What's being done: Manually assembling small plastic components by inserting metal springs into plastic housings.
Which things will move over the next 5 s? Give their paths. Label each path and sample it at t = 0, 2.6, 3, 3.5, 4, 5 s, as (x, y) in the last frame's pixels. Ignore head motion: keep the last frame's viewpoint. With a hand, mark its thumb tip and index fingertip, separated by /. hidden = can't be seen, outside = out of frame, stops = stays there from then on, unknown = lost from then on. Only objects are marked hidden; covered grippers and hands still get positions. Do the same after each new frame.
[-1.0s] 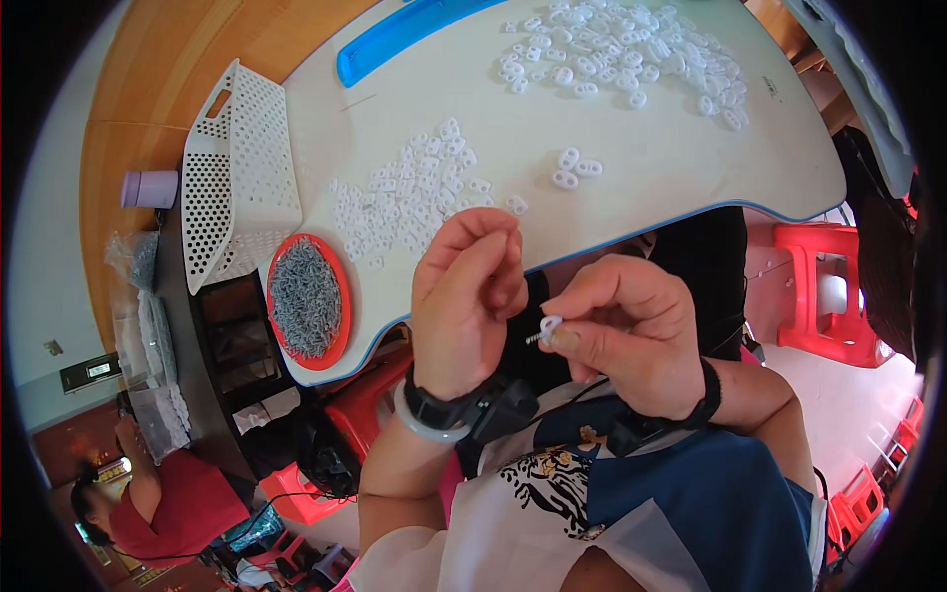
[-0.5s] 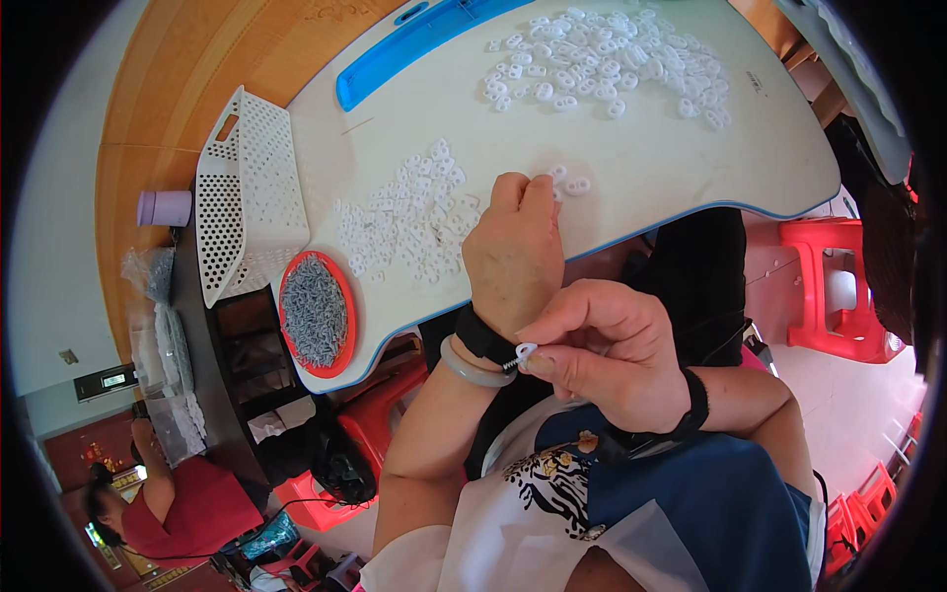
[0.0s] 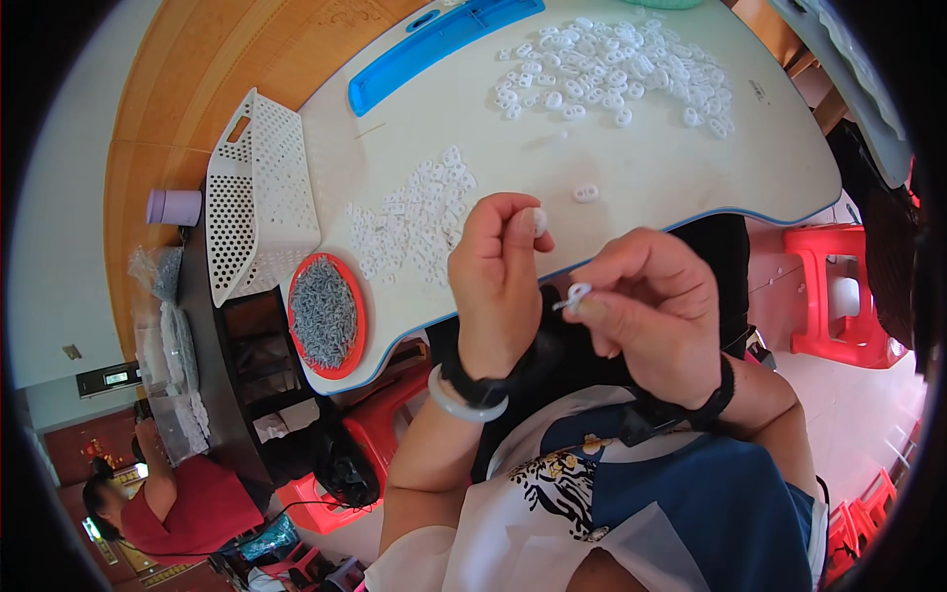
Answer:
white plastic plunger with metal spring: (576, 295) (570, 343) (569, 336) (569, 336) (561, 333) (549, 344)
white oval plastic housing: (539, 221) (529, 352) (528, 347) (529, 342) (541, 338) (535, 348)
left hand: (532, 219)/(532, 208) (523, 355)/(526, 328) (524, 349)/(526, 321) (524, 346)/(524, 318) (535, 344)/(536, 316) (514, 340)/(525, 319)
right hand: (584, 313)/(581, 288) (587, 355)/(575, 330) (588, 348)/(576, 323) (589, 346)/(575, 325) (581, 341)/(567, 326) (543, 374)/(524, 322)

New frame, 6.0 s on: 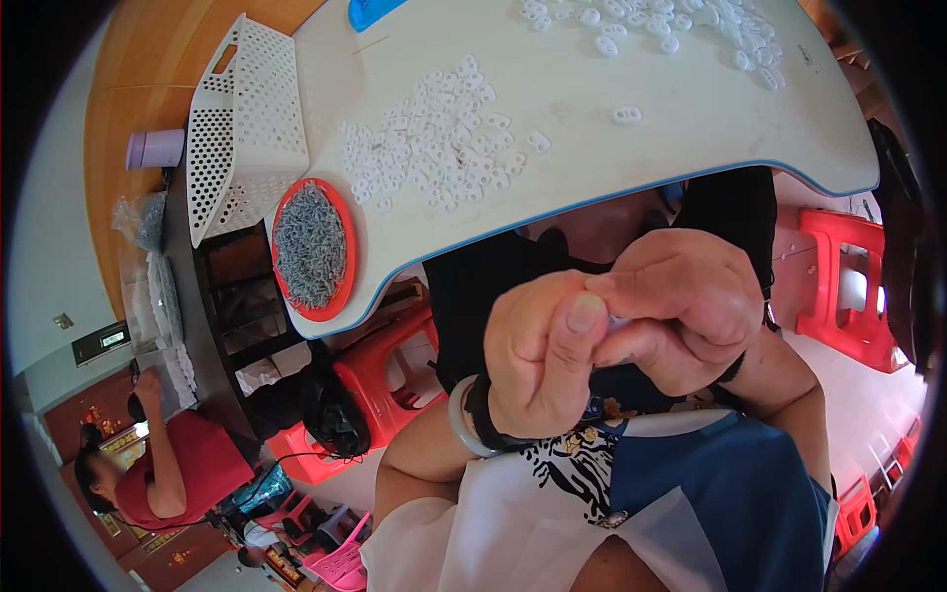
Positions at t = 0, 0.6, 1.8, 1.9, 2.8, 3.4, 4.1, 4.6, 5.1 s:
white oval plastic housing: (617, 321) (616, 300) hidden hidden hidden hidden hidden hidden hidden
small flat white plastic plunger: (539, 142) (539, 142) (539, 142) (539, 142) (539, 142) hidden hidden (578, 209) (611, 261)
small metal spring: hidden hidden hidden (557, 217) (580, 226) (550, 240) (534, 235) (561, 198) (596, 263)
left hand: (582, 313)/(606, 297) (573, 290)/(605, 279) (409, 148)/(504, 131) (438, 150)/(545, 134) (551, 216)/(571, 226) (531, 236)/(544, 241) (513, 228)/(530, 234) (536, 211)/(555, 205) (570, 265)/(587, 261)
right hand: (589, 362)/(600, 297) (591, 335)/(588, 274) (610, 238)/(604, 215) (605, 234)/(599, 209) (610, 209)/(609, 195) (556, 166)/(541, 140) (566, 151)/(572, 141) (592, 213)/(573, 190) (638, 269)/(620, 241)

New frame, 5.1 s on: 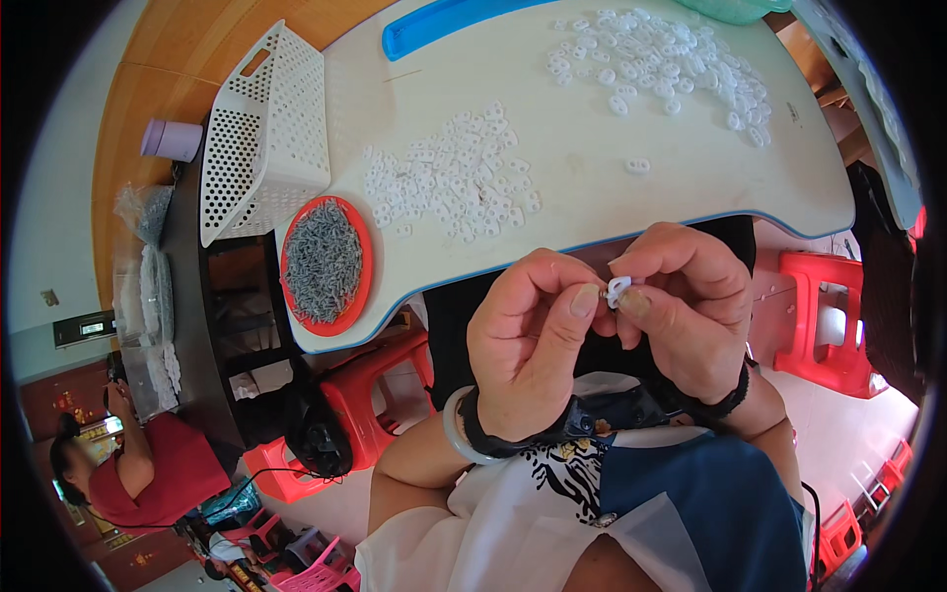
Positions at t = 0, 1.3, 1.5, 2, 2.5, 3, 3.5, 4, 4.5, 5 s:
white oval plastic housing: (636, 166) (636, 166) (636, 166) (639, 164) (642, 162) (662, 257) (652, 261) (651, 275) (649, 285) (644, 279)
small flat white plastic plunger: (617, 290) (608, 310) (617, 288) (752, 198) (737, 215) (720, 265) (709, 269) (693, 281) (675, 279) (670, 271)
small metal spring: (604, 292) hidden hidden (740, 195) (725, 213) (703, 264) (691, 268) (678, 278) hidden hidden
left hand: (584, 293)/(597, 291) (593, 314)/(589, 308) (599, 300)/(596, 290) (635, 181)/(646, 156) (635, 177)/(636, 145) (659, 273)/(669, 225) (654, 288)/(639, 230) (650, 305)/(638, 239) (645, 312)/(650, 249) (642, 304)/(637, 259)
right hand: (636, 298)/(624, 275) (613, 322)/(610, 301) (626, 297)/(624, 279) (763, 211)/(762, 183) (746, 226)/(749, 197) (729, 273)/(730, 239) (717, 279)/(717, 249) (703, 289)/(699, 267) (683, 296)/(682, 262) (677, 287)/(668, 250)

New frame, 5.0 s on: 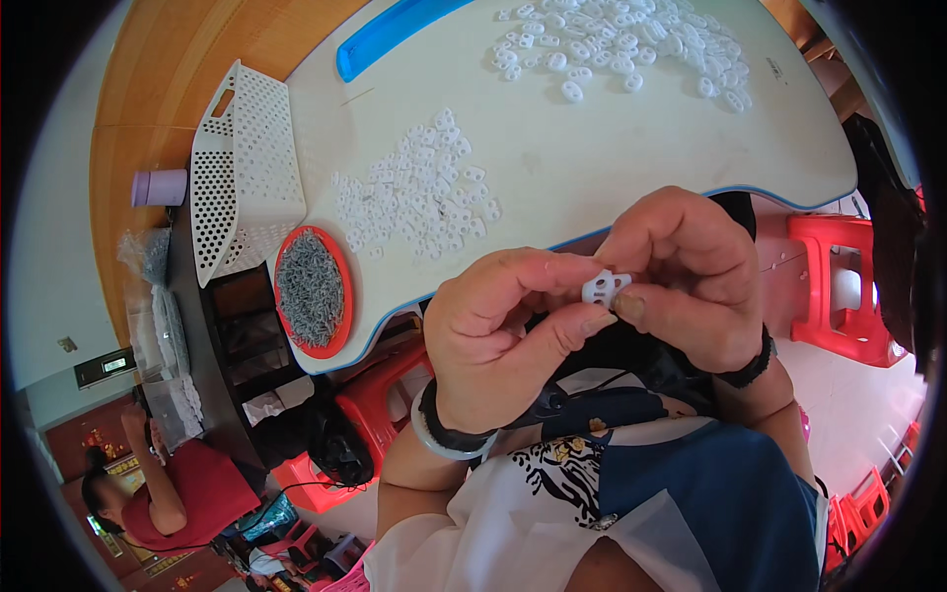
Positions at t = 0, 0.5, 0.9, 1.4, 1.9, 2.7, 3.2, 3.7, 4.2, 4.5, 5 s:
white oval plastic housing: (598, 289) (585, 299) (579, 300) (593, 323) (602, 341) (589, 355) (593, 336) (599, 339) (313, 268) hidden hidden
small flat white plastic plunger: (620, 281) (607, 298) (600, 297) hidden hidden hidden hidden hidden hidden hidden hidden
left hand: (598, 317)/(587, 268) (576, 318)/(565, 283) (570, 308)/(583, 304) (562, 312)/(586, 293) (580, 333)/(600, 319) (558, 360)/(585, 319) (552, 334)/(582, 315) (549, 336)/(593, 321) (290, 282)/(338, 308) (191, 226)/(209, 227) (447, 251)/(442, 249)
right hand: (633, 297)/(614, 259) (609, 317)/(569, 273) (595, 330)/(564, 276) (581, 372)/(570, 293) (588, 394)/(598, 329) (573, 401)/(584, 341) (578, 387)/(587, 333) (578, 381)/(584, 329) (577, 269)/(567, 230) (592, 214)/(588, 196) (642, 130)/(641, 109)

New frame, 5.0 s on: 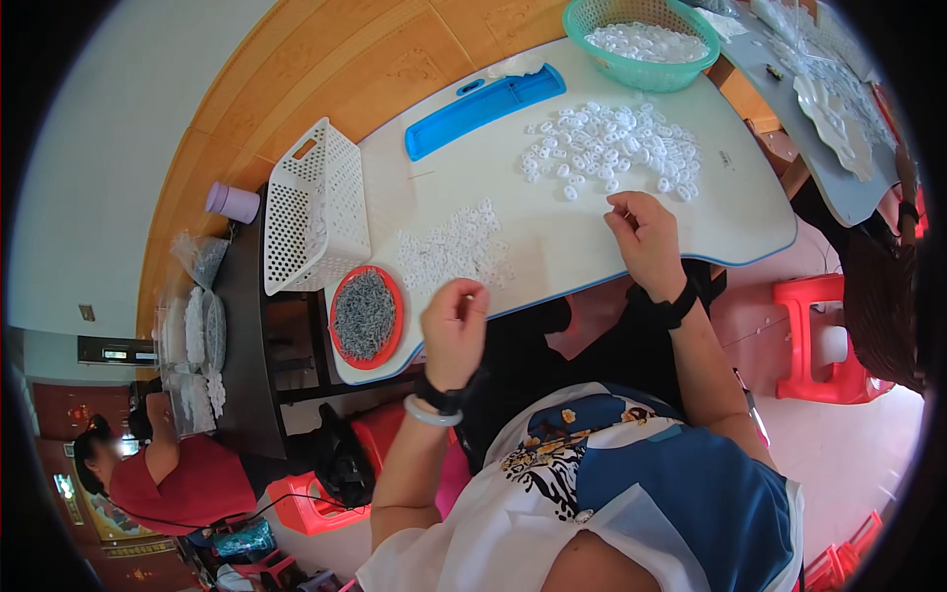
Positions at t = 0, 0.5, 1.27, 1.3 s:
left hand: (480, 294)/(477, 293) (514, 284)/(510, 271) (506, 281)/(507, 264) (506, 282)/(507, 264)
right hand: (614, 221)/(614, 206) (609, 211)/(607, 193) (589, 203)/(575, 187) (586, 204)/(572, 189)

